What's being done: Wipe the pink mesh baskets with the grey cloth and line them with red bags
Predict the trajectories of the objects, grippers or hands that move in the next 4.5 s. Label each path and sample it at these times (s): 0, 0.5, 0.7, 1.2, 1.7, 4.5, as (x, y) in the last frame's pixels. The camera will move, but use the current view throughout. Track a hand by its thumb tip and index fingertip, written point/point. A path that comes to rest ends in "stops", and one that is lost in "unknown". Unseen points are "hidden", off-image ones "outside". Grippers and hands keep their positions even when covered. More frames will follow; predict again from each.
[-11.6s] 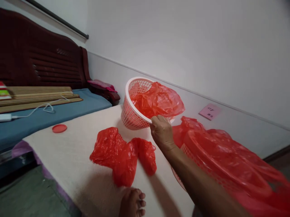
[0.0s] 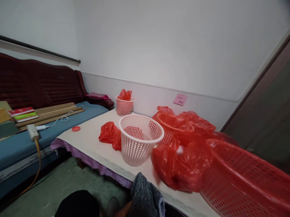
pink mesh basket: (140, 139) (140, 139) (139, 139) (138, 139) (140, 152) (137, 166)
grey cloth: hidden hidden hidden (171, 169) (187, 173) (173, 198)

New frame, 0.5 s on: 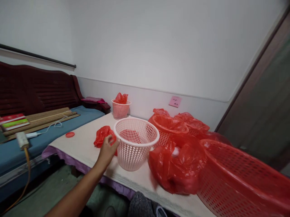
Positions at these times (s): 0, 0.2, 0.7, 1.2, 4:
pink mesh basket: (135, 143) (135, 143) (134, 143) (135, 156) (133, 170)
grey cloth: hidden hidden (167, 172) (182, 175) (168, 202)
left hand: (119, 137)/(114, 134) (121, 127)/(118, 125) (118, 138)/(113, 128) (112, 147)/(111, 132) (113, 194)/(111, 181)

